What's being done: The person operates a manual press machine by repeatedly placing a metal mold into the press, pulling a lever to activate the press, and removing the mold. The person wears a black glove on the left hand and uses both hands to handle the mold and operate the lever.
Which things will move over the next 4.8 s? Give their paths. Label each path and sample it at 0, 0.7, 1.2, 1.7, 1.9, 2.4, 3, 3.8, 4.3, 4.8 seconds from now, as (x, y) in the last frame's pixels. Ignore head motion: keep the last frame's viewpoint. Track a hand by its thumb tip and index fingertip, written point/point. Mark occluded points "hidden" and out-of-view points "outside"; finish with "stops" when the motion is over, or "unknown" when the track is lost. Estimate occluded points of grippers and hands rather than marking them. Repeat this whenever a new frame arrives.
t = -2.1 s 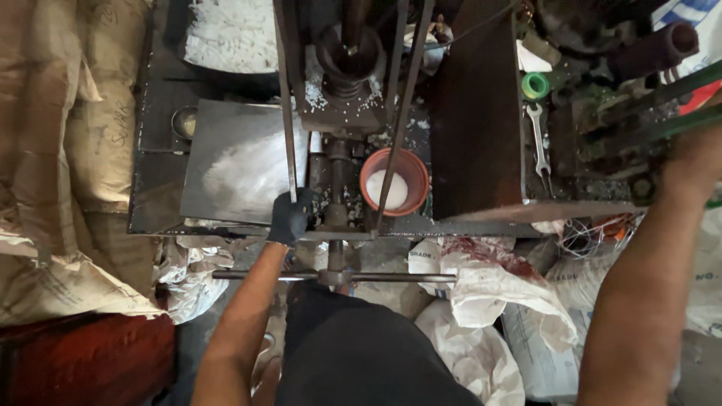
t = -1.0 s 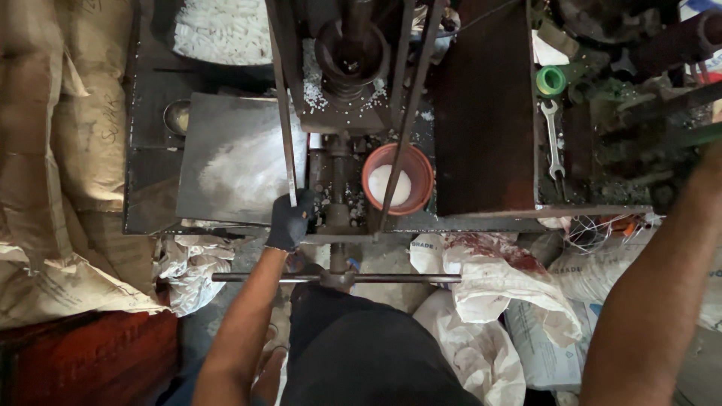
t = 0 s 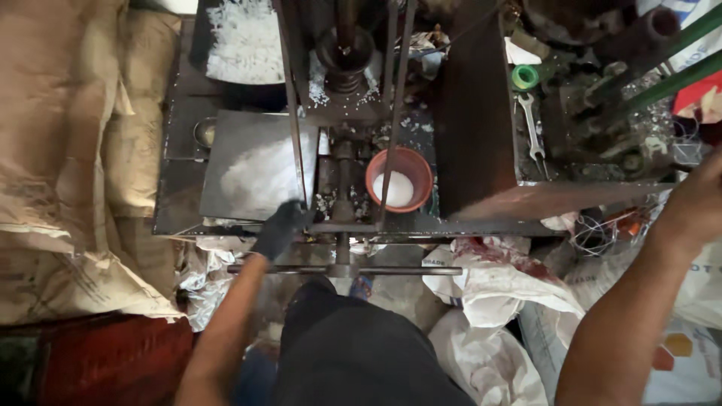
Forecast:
flat metal mold half: hidden hidden hidden hidden hidden hidden hidden (257, 191) (257, 178) (253, 176)
left hand: (308, 217)/(302, 215) (268, 285)/(261, 282) (270, 280)/(265, 278) (286, 253)/(284, 260) (263, 207)/(271, 204) (294, 177)/(304, 184) (327, 150)/(322, 135) (210, 176)/(207, 168) (213, 217)/(216, 210) (272, 206)/(269, 192)
right hand: (717, 149)/(709, 164) (480, 269)/(461, 266) (493, 272)/(471, 278) (222, 269)/(218, 267) (237, 255)/(245, 254) (339, 170)/(333, 181) (363, 162)/(359, 164) (244, 194)/(255, 174) (241, 191)/(273, 160) (230, 173)/(222, 150)

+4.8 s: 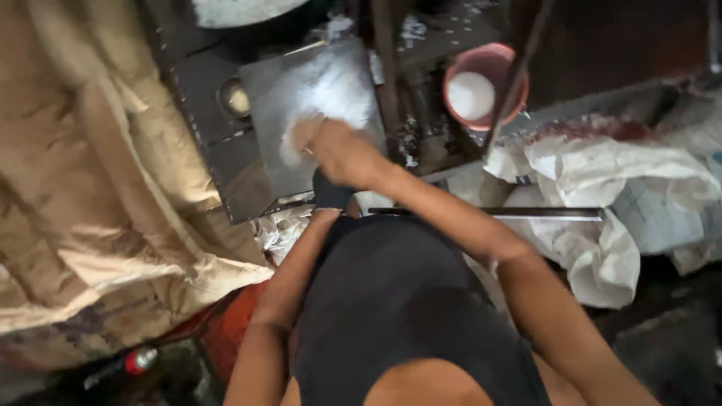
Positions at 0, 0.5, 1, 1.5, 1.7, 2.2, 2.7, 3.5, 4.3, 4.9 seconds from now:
metal mold half with pins: (310, 130) (310, 130) (314, 126) (312, 132) (337, 139) (366, 128) (363, 136) (317, 121) (309, 123) (311, 130)
flat metal mold half: (326, 142) (320, 141) (321, 138) (320, 154) (323, 151) (365, 140) (366, 144) (331, 133) (328, 134) (330, 140)
white molded plastic piece: hidden hidden hidden hidden (338, 133) hidden hidden hidden (345, 146) (298, 31)
left hand: (353, 166)/(342, 151) (382, 86)/(370, 73) (331, 115)/(326, 89) (327, 149)/(310, 122) (314, 118)/(329, 117) (369, 164)/(356, 100) (368, 157)/(362, 111) (312, 108)/(314, 99) (291, 146)/(289, 134) (328, 174)/(287, 138)
right hand: (322, 155)/(303, 132) (441, 139)/(443, 135) (438, 141)/(441, 138) (442, 138)/(445, 134) (443, 140)/(446, 138) (446, 140)/(452, 144) (449, 142)/(452, 138) (344, 145)/(345, 147) (359, 153)/(356, 156) (301, 45)/(291, 22)

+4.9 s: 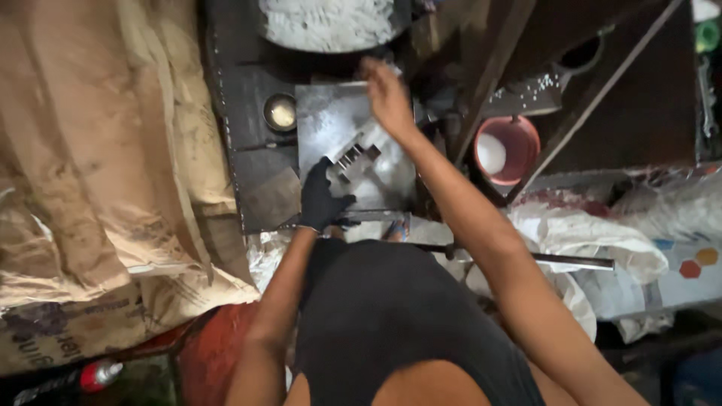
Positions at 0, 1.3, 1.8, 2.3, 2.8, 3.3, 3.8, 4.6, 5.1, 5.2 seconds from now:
steel T-bar screw handle: (460, 251) (460, 251) (460, 251) (460, 251) (460, 251) (460, 251) (460, 251) (460, 251) (450, 250) (442, 255)
metal mold half with pins: (347, 155) (344, 160) (344, 160) (344, 160) (355, 155) (360, 159) (419, 102) (416, 113) (415, 119) (415, 119)
flat metal mold half: (361, 167) (366, 170) (366, 170) (373, 177) (366, 162) (370, 165) (423, 109) hidden hidden hidden
left hand: (354, 197)/(324, 157) (419, 140)/(408, 115) (419, 146)/(406, 136) (327, 186)/(317, 175) (349, 143)/(338, 155) (372, 183)/(346, 159) (425, 124)/(402, 92) (437, 116)/(430, 98) (355, 184)/(356, 179) (354, 187)/(357, 184)
right hand: (368, 80)/(363, 59) (469, 175)/(471, 176) (463, 187)/(464, 184) (364, 178)/(380, 155) (390, 183)/(386, 175) (482, 178)/(485, 175) (477, 175)/(480, 172) (473, 172)/(475, 169) (483, 254)/(489, 247) (476, 243)/(484, 230)

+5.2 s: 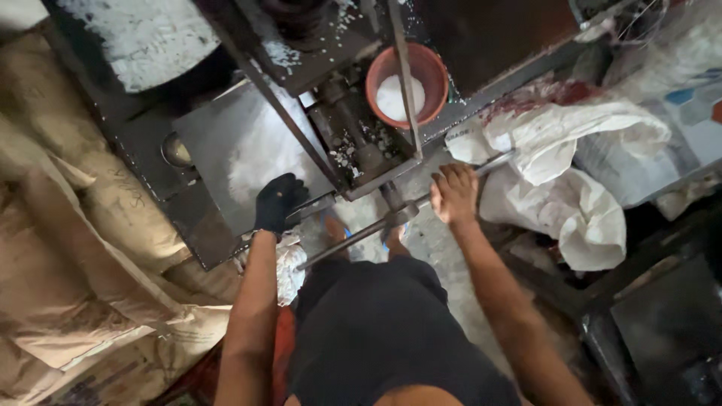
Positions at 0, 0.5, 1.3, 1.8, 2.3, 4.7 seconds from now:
steel T-bar screw handle: (400, 214) (404, 207) (423, 196) (430, 201) (430, 201) (424, 210)
left hand: (288, 180)/(293, 175) (337, 225)/(347, 218) (345, 220)/(346, 210) (351, 133)/(357, 132) (352, 132)/(359, 134) (354, 251)/(345, 247)
right hand: (429, 190)/(433, 174) (487, 187)/(468, 176) (558, 109)/(527, 132) outside outside outside

